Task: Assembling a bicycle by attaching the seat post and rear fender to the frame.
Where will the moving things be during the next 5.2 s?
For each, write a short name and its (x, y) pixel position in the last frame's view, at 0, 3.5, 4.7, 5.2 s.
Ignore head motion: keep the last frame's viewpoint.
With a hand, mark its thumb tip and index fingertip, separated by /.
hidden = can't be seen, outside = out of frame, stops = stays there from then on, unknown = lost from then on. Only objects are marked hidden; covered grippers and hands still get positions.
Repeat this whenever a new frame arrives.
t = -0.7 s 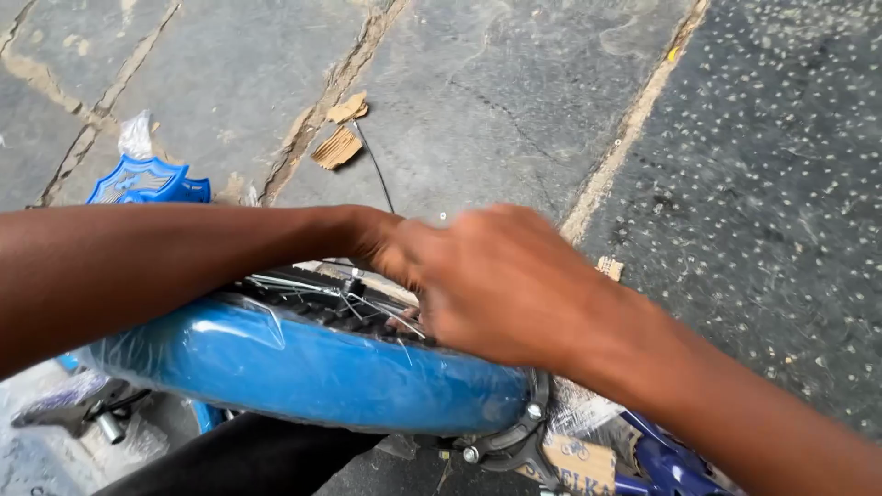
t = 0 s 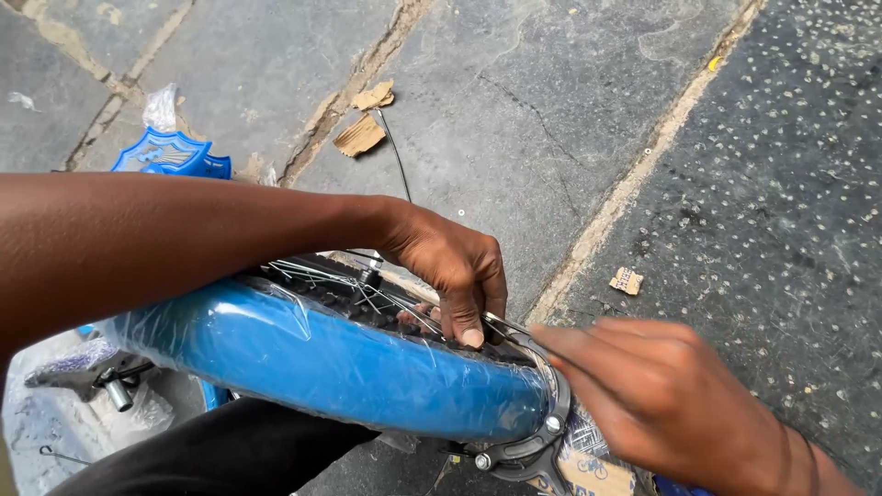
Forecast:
bubble-wrapped rear carrier seat with blue guards: (168, 157) (222, 269) outside outside
left hand: (472, 348)/(485, 343) (275, 299)/(245, 299) outside outside

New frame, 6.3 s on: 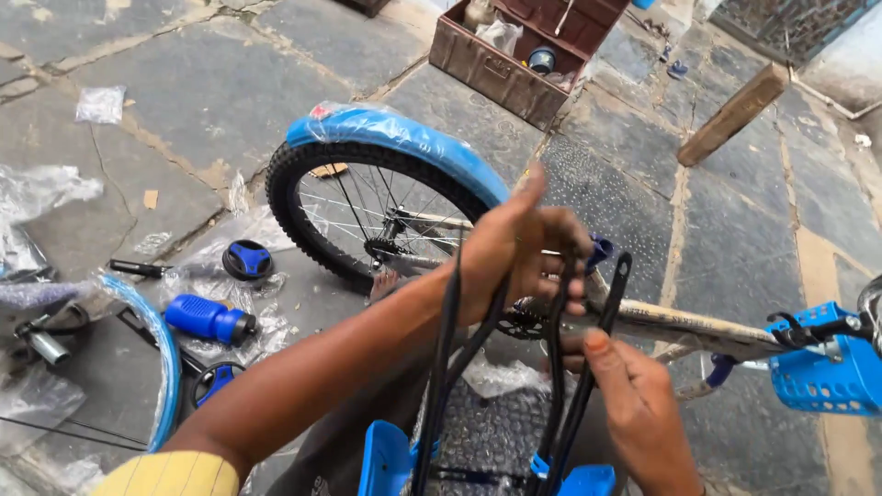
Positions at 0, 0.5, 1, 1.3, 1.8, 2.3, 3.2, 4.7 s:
bubble-wrapped rear carrier seat with blue guards: (489, 434) (477, 445) (481, 434) (485, 434) (467, 437) (478, 437) (523, 107) (500, 130)
left hand: (522, 169)/(586, 251) (615, 175)/(583, 264) (523, 188)/(580, 278) (544, 167)/(585, 270) (562, 153)/(554, 264) (513, 321)/(522, 329) (613, 236)/(630, 201) (589, 233)/(602, 215)
right hand: (594, 338)/(555, 346) (553, 359)/(540, 360) (567, 361)/(547, 345) (570, 360)/(553, 355) (544, 362)/(530, 366) (687, 362)/(663, 359) (591, 297)/(623, 271) (600, 306)/(627, 271)

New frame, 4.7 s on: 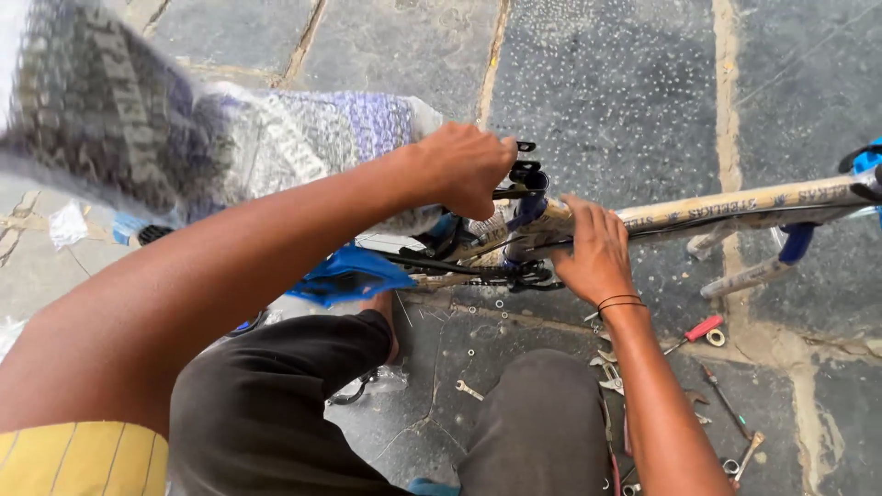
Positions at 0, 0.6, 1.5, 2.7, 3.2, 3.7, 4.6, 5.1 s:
bubble-wrapped rear carrier seat with blue guards: (283, 152) (277, 142) (268, 137) (268, 134) (254, 141) (255, 145) (289, 152) (281, 116)
silver bolt: hidden (507, 348) (507, 348) (507, 348) (507, 348) (507, 348) (507, 348) (524, 327)
left hand: (475, 192)/(485, 157) (455, 189)/(469, 151) (460, 201)/(474, 156) (463, 196)/(465, 152) (470, 166)/(447, 172) (461, 163)/(448, 159) (424, 188)/(450, 151) (439, 175)/(444, 144)
right hand: (559, 249)/(569, 193) (560, 253)/(568, 194) (514, 147)/(519, 185) (529, 157)/(529, 176) (534, 203)/(521, 204) (473, 179)/(459, 171) (591, 351)/(594, 345) (523, 346)/(529, 341)

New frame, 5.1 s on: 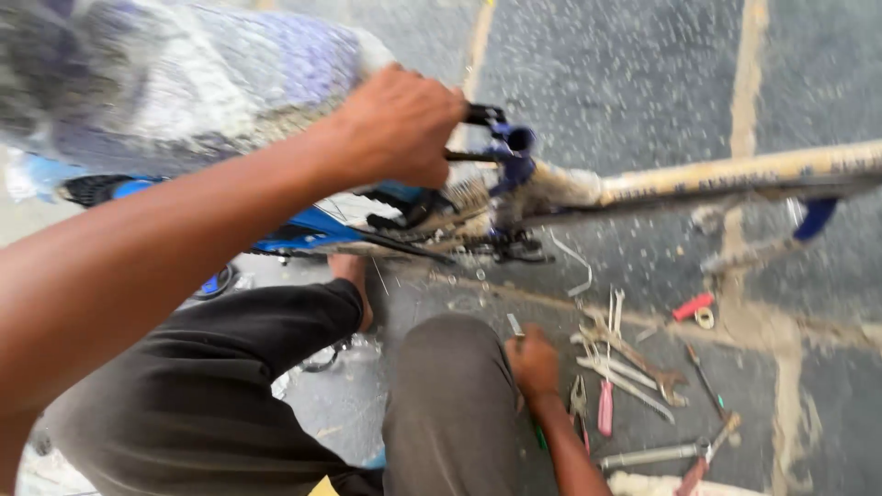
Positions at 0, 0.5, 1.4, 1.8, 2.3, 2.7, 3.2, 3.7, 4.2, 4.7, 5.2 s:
bubble-wrapped rear carrier seat with blue guards: (220, 83) (198, 84) (207, 86) (215, 90) (216, 78) (211, 101) (213, 90) (228, 99) (232, 100) (233, 102) (230, 131)
silver bolt: (514, 325) (484, 100) (501, 105) (505, 113) (508, 113) (482, 103) (481, 105) (485, 118) (481, 120) (477, 121) (473, 133)
left hand: (417, 156)/(423, 119) (419, 154)/(445, 127) (415, 149)/(440, 127) (437, 156)/(446, 127) (503, 125)/(469, 139) (429, 182)/(453, 114) (417, 164)/(431, 126) (426, 162)/(440, 140) (436, 152)/(447, 130) (432, 163)/(444, 132) (229, 192)/(198, 132)
right hand: (515, 337)/(522, 331) (515, 96)/(510, 97) (524, 84)/(511, 92) (525, 88)/(511, 95) (526, 93)/(515, 99) (506, 82)/(501, 82) (496, 92)/(495, 95) (491, 94)/(487, 99) (488, 106)/(486, 112) (495, 113)/(488, 113) (494, 124)/(482, 130)

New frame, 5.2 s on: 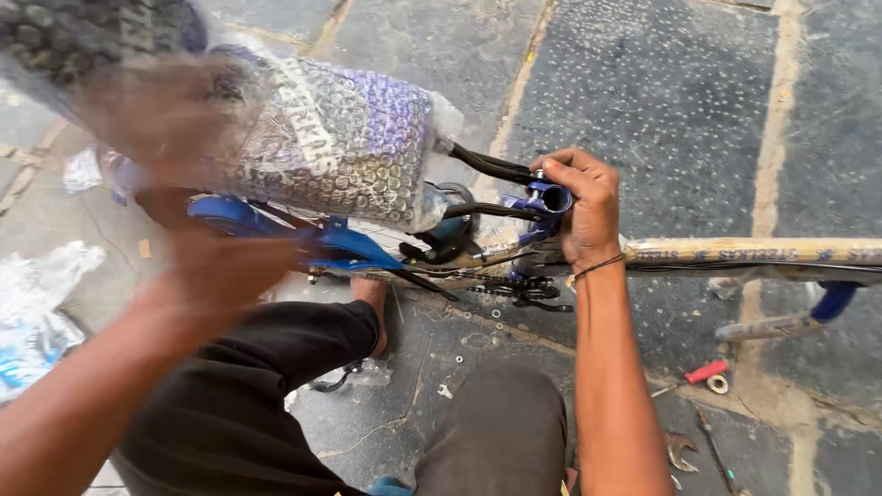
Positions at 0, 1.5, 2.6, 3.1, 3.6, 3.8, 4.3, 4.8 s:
bubble-wrapped rear carrier seat with blue guards: (296, 138) (294, 141) (287, 167) (285, 154) (305, 141) (312, 118) (332, 110) (333, 124)
silver bolt: (539, 175) (542, 183) (544, 170) (544, 170) (544, 170) (552, 181) (557, 185) (558, 193)
left hand: (290, 200)/(276, 143) (189, 118)/(135, 71) unknown
right hand: (556, 165)/(542, 169) (565, 170)/(545, 171) (572, 149)/(548, 156) (579, 149)/(555, 157) (581, 154)/(559, 156) (578, 163)/(559, 165) (572, 171)/(558, 174) (650, 149)/(580, 159)

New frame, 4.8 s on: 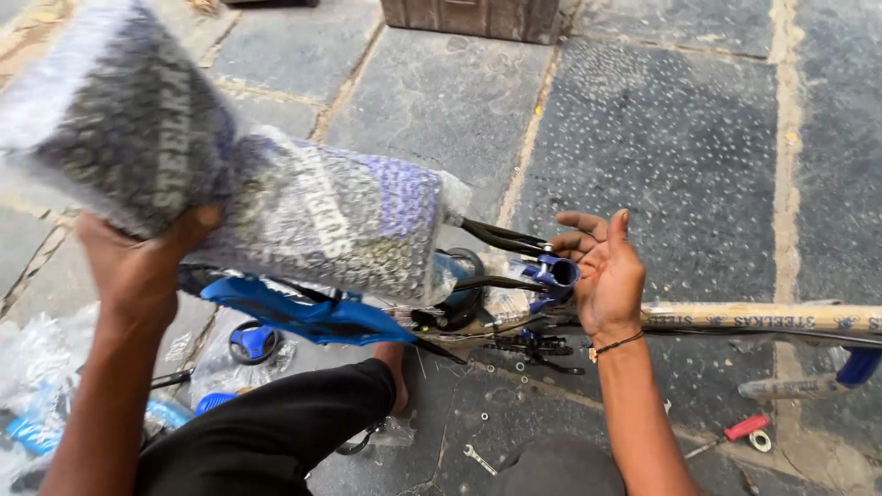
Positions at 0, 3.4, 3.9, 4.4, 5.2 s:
bubble-wrapped rear carrier seat with blue guards: (317, 214) (304, 234) (300, 231) (323, 205) (334, 212)
right hand: (625, 213)/(560, 222) (546, 268)/(564, 226) (546, 269)/(562, 225) (560, 254)/(568, 217) (553, 227)/(549, 227)

